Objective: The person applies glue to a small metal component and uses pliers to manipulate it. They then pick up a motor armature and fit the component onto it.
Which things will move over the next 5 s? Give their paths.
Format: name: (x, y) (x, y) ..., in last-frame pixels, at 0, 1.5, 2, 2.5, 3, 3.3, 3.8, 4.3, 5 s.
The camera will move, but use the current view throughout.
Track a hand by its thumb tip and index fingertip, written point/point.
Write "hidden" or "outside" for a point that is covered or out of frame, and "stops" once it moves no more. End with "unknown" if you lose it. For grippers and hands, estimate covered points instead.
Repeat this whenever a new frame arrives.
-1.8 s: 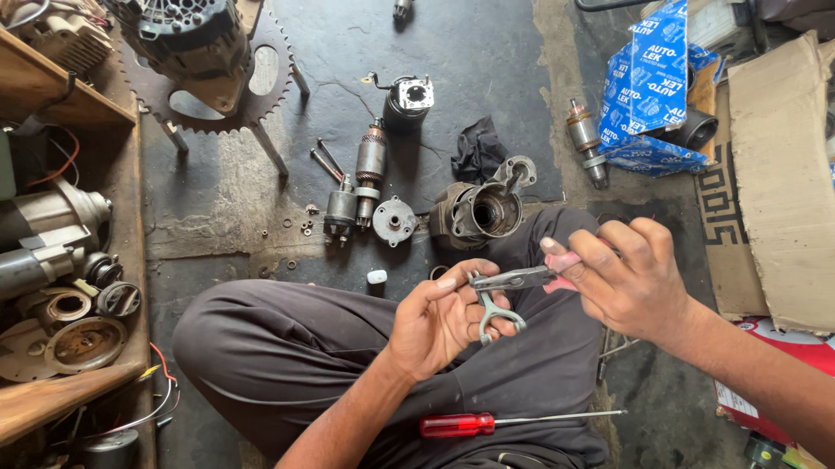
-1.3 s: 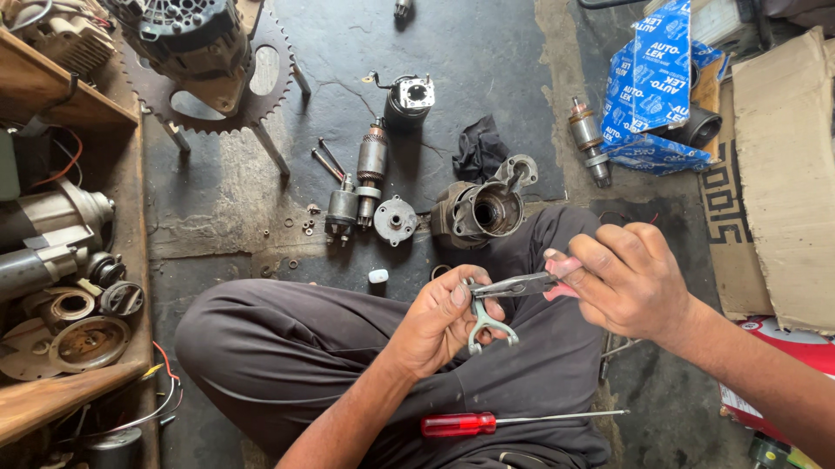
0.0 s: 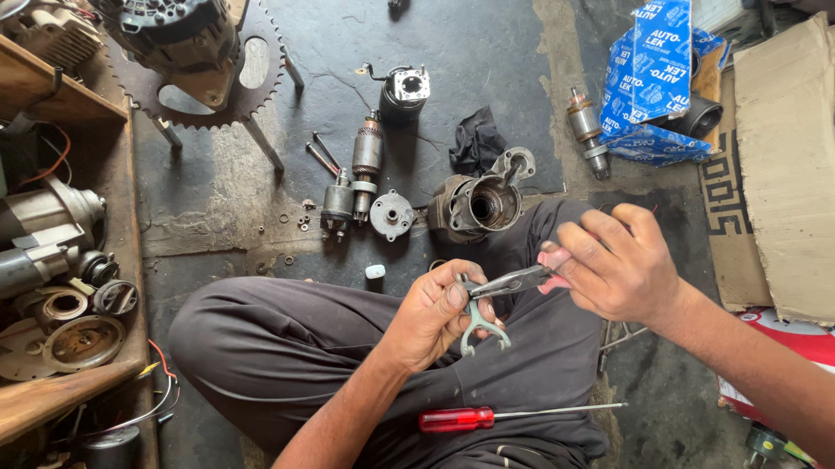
pink-handled needle-nose pliers: (532, 276) (533, 273) (530, 270) (528, 273) (532, 267) (555, 349) (537, 363) stops
small metal fork lever: (478, 322) (463, 307) (464, 308) (463, 307) (470, 311) (455, 327) (360, 341) (432, 380) (495, 376)
small white glue bottle: (374, 272) (374, 272) (374, 272) (374, 272) (374, 272) (374, 272) (374, 272) (400, 263) (564, 379)
left hand: (457, 287)/(480, 282) (446, 277)/(469, 273) (447, 276)/(467, 274) (446, 275)/(466, 271) (449, 281)/(463, 272) (440, 329)/(439, 301) (336, 323)/(349, 297) (432, 377)/(432, 339) (501, 384)/(505, 355)
right hand: (548, 269)/(557, 249) (539, 281)/(551, 259) (534, 265)/(555, 254) (532, 277)/(560, 261) (547, 274)/(554, 248) (579, 381)/(557, 347) (419, 298)/(411, 270) (390, 273)/(383, 244) (558, 393)/(566, 356)

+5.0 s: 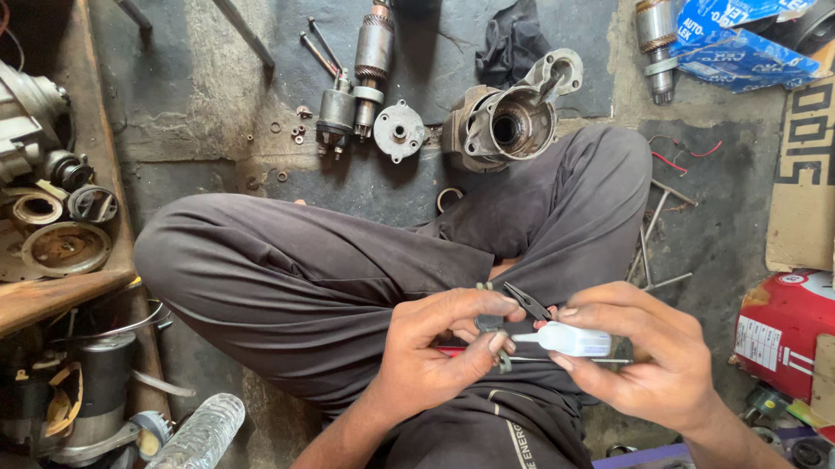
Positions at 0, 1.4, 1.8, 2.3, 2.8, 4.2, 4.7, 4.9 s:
small metal fork lever: (493, 328) (498, 260) (500, 264) (505, 265) (508, 265) (504, 264) (503, 262) (499, 257)
small white glue bottle: (571, 340) (590, 273) (590, 273) (592, 277) (604, 270) (588, 264) (593, 248) (575, 233)
left hand: (499, 337)/(507, 307) (501, 274)/(510, 241) (507, 278)/(513, 244) (511, 281)/(519, 249) (511, 283)/(523, 247) (509, 281)/(521, 245) (509, 281)/(521, 241) (507, 281)/(518, 236)
right hand: (562, 351)/(578, 315) (577, 290)/(583, 249) (577, 292)/(584, 250) (580, 293)/(586, 253) (595, 290)/(597, 249) (585, 284)/(583, 245) (590, 269)/(590, 232) (568, 252)/(576, 218)

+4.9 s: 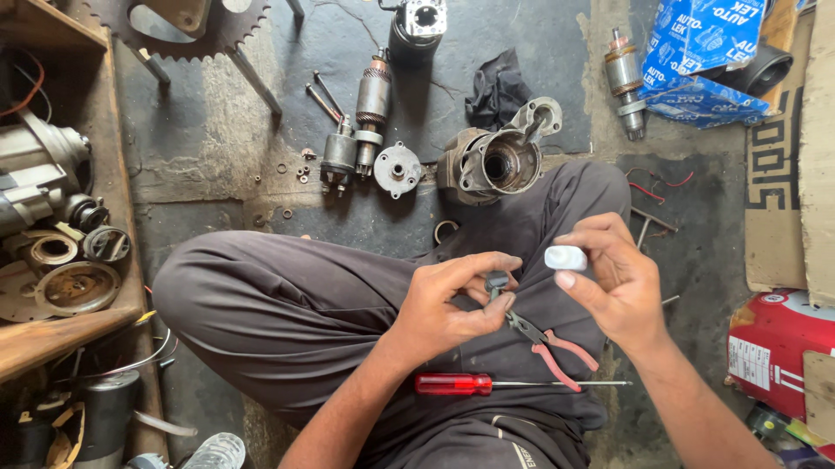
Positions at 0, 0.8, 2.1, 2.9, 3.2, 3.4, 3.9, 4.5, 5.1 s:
pink-handled needle-nose pliers: (545, 344) (545, 344) (576, 310) (557, 293) (557, 296) (554, 294) (555, 296) (550, 295) (580, 324)
small metal fork lever: (496, 283) (472, 292) (482, 296) (481, 291) (481, 293) (480, 293) (484, 293) (481, 295) (498, 341)
small white glue bottle: (565, 258) (391, 232) stops
left hand: (505, 305)/(512, 262) (468, 298)/(482, 268) (475, 297)/(494, 272) (476, 292)/(495, 265) (480, 295)/(497, 270) (481, 293)/(496, 267) (483, 295)/(499, 272) (481, 300)/(495, 275) (497, 348)/(514, 319)
right hand: (560, 277)/(565, 244) (383, 240)/(376, 219) (588, 314)/(594, 298) (578, 293)/(577, 281) (578, 298)/(576, 286) (573, 298)/(574, 286) (570, 304)/(576, 291) (567, 303)/(569, 287) (583, 326)/(592, 320)

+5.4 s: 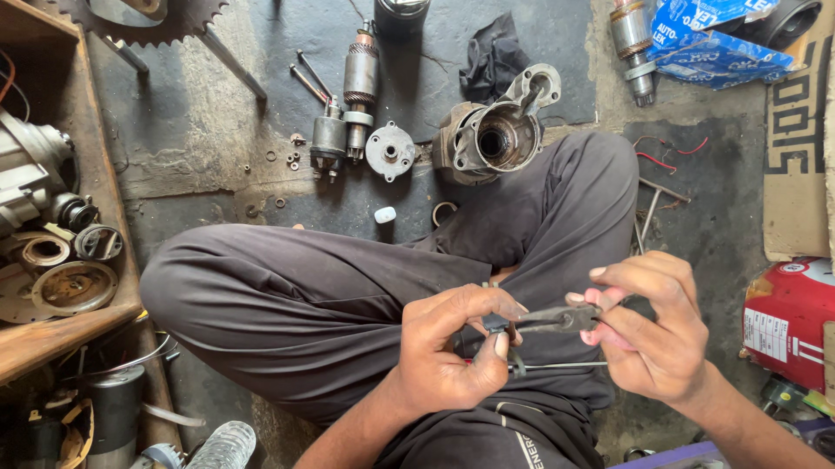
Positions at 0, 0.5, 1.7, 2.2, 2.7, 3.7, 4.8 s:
pink-handled needle-nose pliers: (584, 318) (592, 283) (576, 85) stops
small metal fork lever: (498, 328) (493, 309) (510, 210) (539, 269) (585, 206) hidden (563, 158)
motor armature with drive gear: (360, 81) (360, 81) (360, 81) (369, 61) (385, 36) (541, 63) (520, 142)
left hand: (497, 334)/(513, 307) (492, 311)/(506, 283) (495, 269)/(504, 187) (399, 69)/(338, 53) (415, 2)/outside (582, 74)/(540, 32) (515, 178)/(549, 98)
right hand: (583, 322)/(594, 304) (605, 284)/(604, 273) (515, 227)/(519, 173) (552, 281)/(538, 250) (624, 213)/(611, 190) (558, 86)/(542, 50) (544, 152)/(558, 129)

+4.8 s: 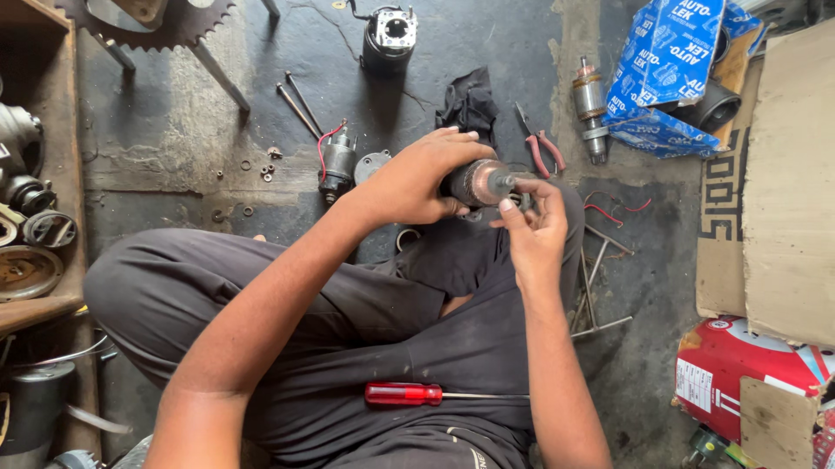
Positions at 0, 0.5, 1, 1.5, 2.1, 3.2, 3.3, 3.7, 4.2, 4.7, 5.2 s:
left hand: (473, 214)/(507, 147) (468, 218)/(498, 148) (468, 219)/(498, 146) (468, 217)/(499, 146) (472, 212)/(499, 133) (477, 234)/(503, 144) (483, 232)/(504, 149) (488, 225)/(499, 154) (491, 223)/(498, 154) (490, 220)/(496, 153) (483, 222)/(493, 156)
right hand: (503, 193)/(517, 175) (511, 184)/(514, 176) (493, 183)/(501, 170) (507, 181)/(501, 175) (506, 184)/(525, 161) (506, 192)/(495, 172) (507, 197)/(495, 177) (504, 196)/(490, 176) (500, 196)/(491, 179) (499, 198)/(495, 178) (502, 201)/(498, 182)

